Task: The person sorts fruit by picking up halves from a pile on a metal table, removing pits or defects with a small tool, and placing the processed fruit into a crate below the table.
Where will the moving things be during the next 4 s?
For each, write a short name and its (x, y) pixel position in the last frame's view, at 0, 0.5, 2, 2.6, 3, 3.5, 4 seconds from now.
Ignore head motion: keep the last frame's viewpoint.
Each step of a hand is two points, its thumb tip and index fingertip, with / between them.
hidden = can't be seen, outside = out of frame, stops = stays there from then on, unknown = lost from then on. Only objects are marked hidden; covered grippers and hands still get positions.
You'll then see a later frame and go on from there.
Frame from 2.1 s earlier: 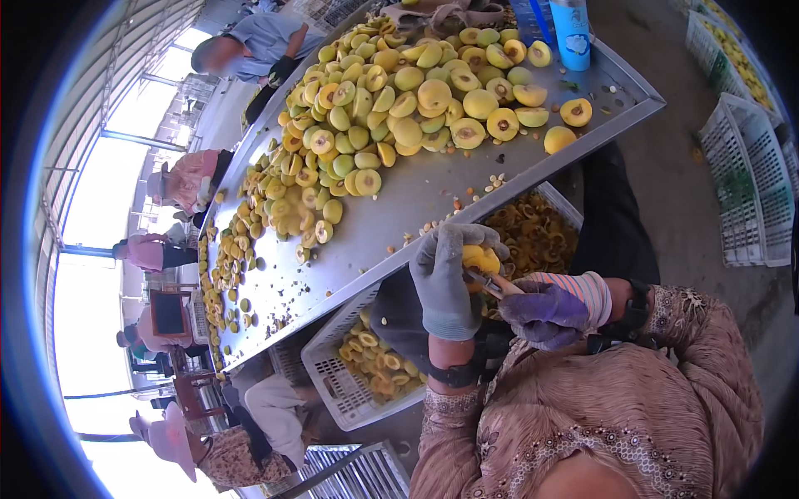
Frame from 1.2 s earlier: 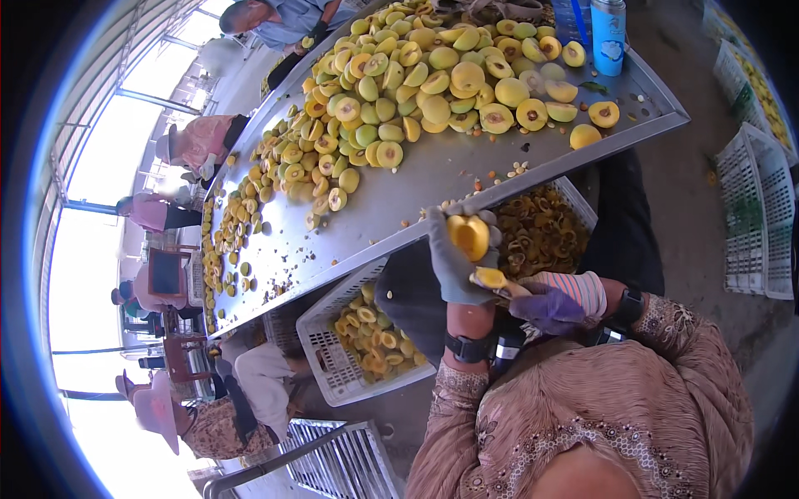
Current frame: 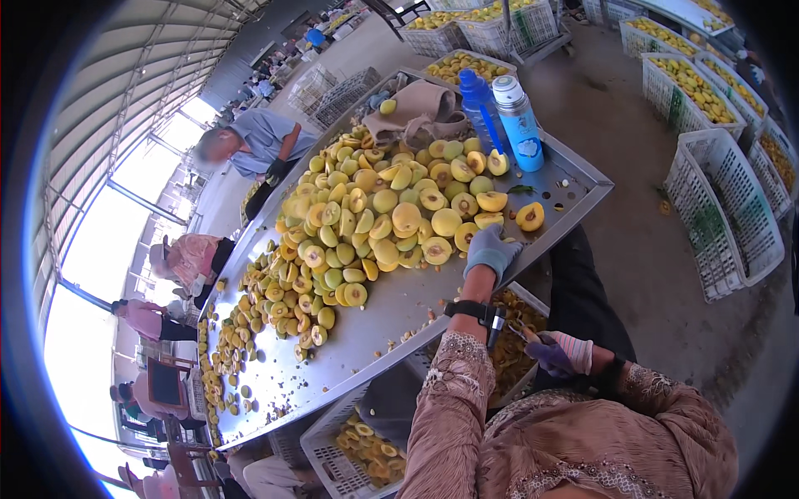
small metal pitting tool: (524, 333) (479, 324) (457, 378) (457, 376) (465, 381) (491, 364) (522, 333)
yellow peach half: (497, 238) (415, 316) (431, 377) (430, 373) (446, 370) (371, 405) hidden
left hand: (520, 243)/(501, 231) (391, 305)/(414, 291) (394, 343)/(446, 356) (412, 344)/(432, 345) (435, 336)/(451, 344) (355, 389)/(360, 387) (454, 244)/(435, 223)
right hand: (528, 345)/(536, 357) (489, 343)/(494, 354) (458, 395)/(464, 399) (458, 397)/(453, 397) (471, 389)/(479, 401) (496, 376)/(506, 382) (523, 350)/(530, 362)

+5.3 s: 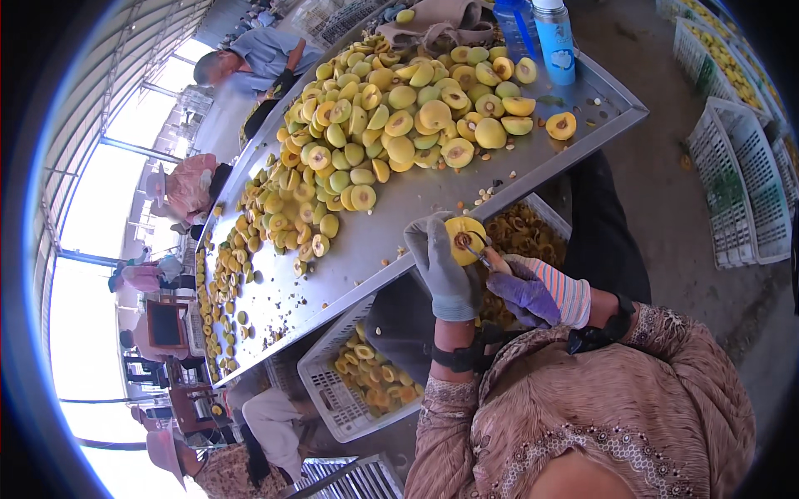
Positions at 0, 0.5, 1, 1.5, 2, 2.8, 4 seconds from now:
small metal pitting tool: (487, 256) (485, 267) (478, 277) (483, 283) (488, 275) (540, 248) (470, 261)
yellow peach half with dark pit: (463, 240) (467, 245) (461, 254) (469, 258) (454, 259) hidden hidden
yellow-green peach half: (458, 152) (458, 152) (458, 152) (458, 152) (458, 152) (458, 152) (427, 248)
left hand: (467, 231)/(452, 218) (433, 237)/(438, 220) (442, 233)/(466, 222) (438, 231)/(468, 232) (420, 242)/(454, 238) (417, 170)/(396, 158) (388, 242)/(417, 223)
right hand: (492, 279)/(495, 289) (488, 288)/(485, 305) (482, 291)/(499, 315) (494, 294)/(510, 315) (512, 288)/(527, 309) (545, 265)/(561, 277) (478, 284)/(489, 294)

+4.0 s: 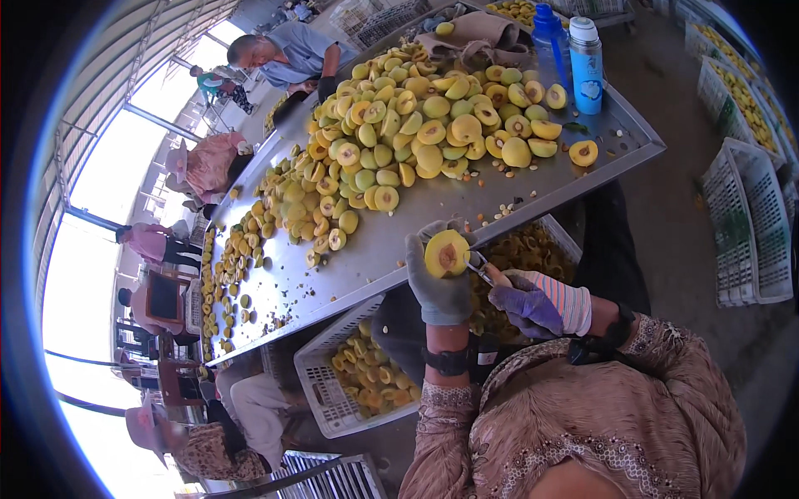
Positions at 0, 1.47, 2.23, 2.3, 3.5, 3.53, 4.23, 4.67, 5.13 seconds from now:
small metal pitting tool: (487, 269) (485, 297) (487, 310) (494, 310) (564, 272) (568, 270) (495, 261) (494, 282) (506, 301)
yellow-green peach half: (447, 253) (482, 277) (468, 283) (466, 281) hidden hidden hidden hidden hidden
yellow peach half: (516, 152) (516, 152) (516, 152) (516, 152) (516, 152) (502, 154) (468, 248) (471, 269) (490, 284)
left hand: (410, 242)/(440, 228) (456, 250)/(485, 251) (467, 265)/(469, 258) (467, 266)/(464, 257) (512, 168)/(503, 153) (501, 164)/(496, 153) (435, 240)/(464, 227) (450, 255)/(466, 248) (477, 259)/(492, 267)
right hand: (492, 292)/(501, 304) (506, 306)/(518, 330) (494, 322)/(486, 321) (499, 329)/(488, 311) (558, 283)/(559, 287) (558, 280)/(559, 285) (503, 286)/(509, 290) (506, 301)/(507, 293) (517, 319)/(503, 306)

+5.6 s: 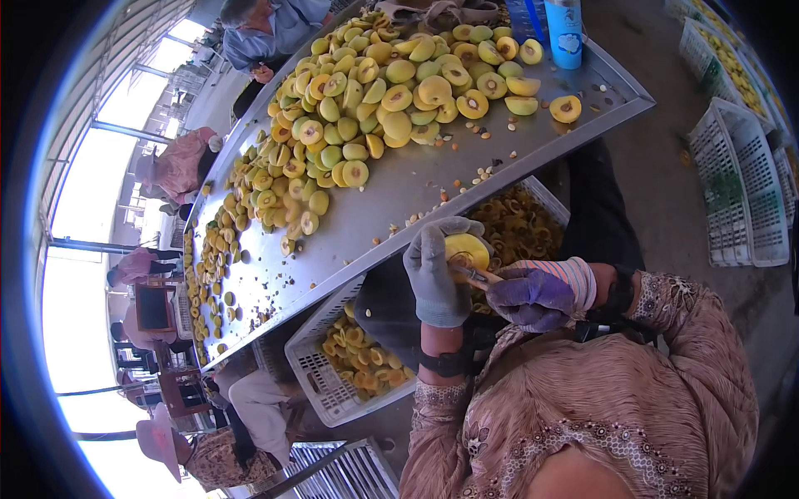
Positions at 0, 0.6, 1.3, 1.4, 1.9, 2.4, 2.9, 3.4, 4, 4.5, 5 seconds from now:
small metal pitting tool: (479, 277) (514, 276) (532, 256) (535, 251) (504, 202) (478, 243) (484, 264) (485, 269) (478, 272) (521, 251) (521, 265)
yellow peach half: (466, 256) (375, 301) hidden hidden hidden hidden hidden hidden hidden hidden hidden
yellow peach half: (433, 91) (433, 91) (433, 91) (447, 103) (444, 163) (460, 223) (477, 247) (482, 258) (429, 256) (339, 331) hidden
yellow peach half: (396, 125) (396, 125) (396, 125) (396, 125) (396, 125) (396, 125) (396, 125) (396, 125) (396, 125) (396, 125) (386, 147)
left hand: (442, 228)/(462, 225) (351, 290)/(357, 283) (445, 118)/(435, 87) (451, 123)/(441, 97) (401, 151)/(430, 144) (439, 212)/(444, 203) (464, 212)/(478, 213) (479, 223)/(489, 224) (392, 243)/(416, 231) (315, 312)/(316, 308) (396, 172)/(377, 153)
right hand: (493, 293)/(496, 306) (521, 291)/(510, 277) (536, 270)/(540, 269) (539, 266)/(542, 268) (516, 231)/(515, 243) (488, 256)/(481, 263) (497, 276)/(510, 300) (501, 285)/(515, 309) (487, 291)/(482, 286) (524, 263)/(532, 258) (524, 279)/(528, 276)

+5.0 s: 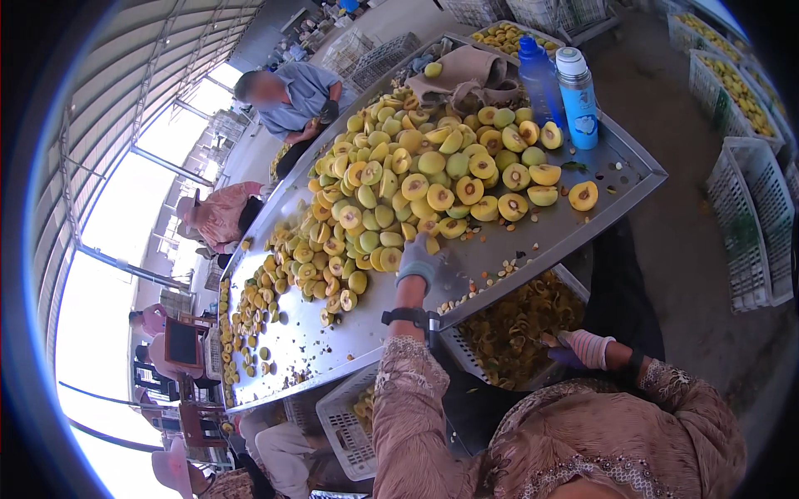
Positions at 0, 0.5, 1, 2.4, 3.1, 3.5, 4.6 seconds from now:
small metal pitting tool: (548, 341) (515, 307) (491, 330) (540, 337) (516, 310) (484, 342) (507, 366)
yellow peach half: (428, 245) (445, 284) (471, 322) hidden hidden hidden hidden
yellow-green peach half: hidden hidden hidden hidden (394, 295) (455, 332) (444, 344)
yellow peach half: hidden hidden hidden hidden (413, 290) (385, 297) (385, 297)
left hand: (437, 252)/(419, 233) (416, 273)/(438, 259) (467, 310)/(459, 296) (371, 270)/(349, 257) (390, 290)/(397, 283) (453, 322)/(440, 309) (411, 339)/(435, 324)
right hand: (550, 354)/(554, 350) (522, 331)/(530, 338) (494, 342)/(498, 357) (549, 353)/(550, 345) (520, 333)/(528, 337) (487, 365)/(494, 363) (515, 381)/(511, 369)

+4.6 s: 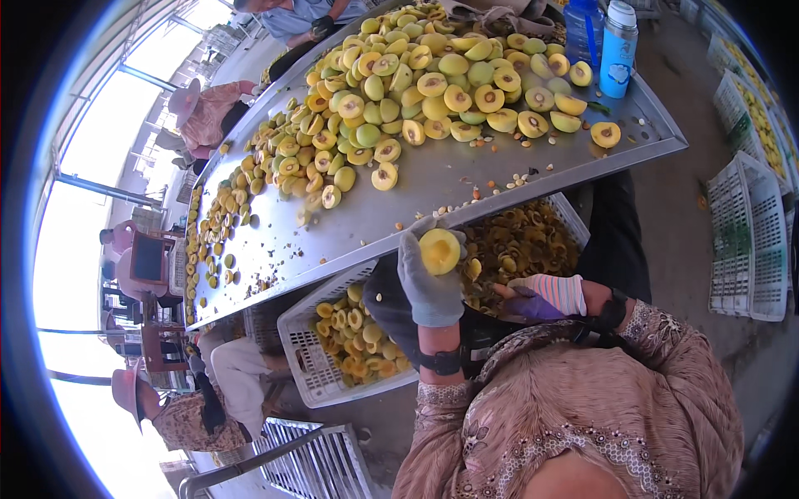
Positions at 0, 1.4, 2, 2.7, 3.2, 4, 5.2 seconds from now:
small metal pitting tool: (499, 291) (505, 226) (497, 257) (493, 268) (492, 275) (509, 228) (520, 145)
yellow peach half: (385, 177) (438, 197) (487, 234) (492, 248) (498, 256) hidden hidden
left hand: (402, 239)/(431, 226) (431, 185)/(431, 178) (445, 225)/(461, 215) (466, 219)/(498, 226) (483, 224)/(506, 230) (329, 314)/(317, 313) (530, 32)/outside
right hand: (508, 308)/(502, 296) (511, 262)/(515, 265) (497, 279)/(498, 288) (502, 291)/(512, 311) (511, 288)/(520, 311) (519, 246)/(519, 233) (587, 4)/outside

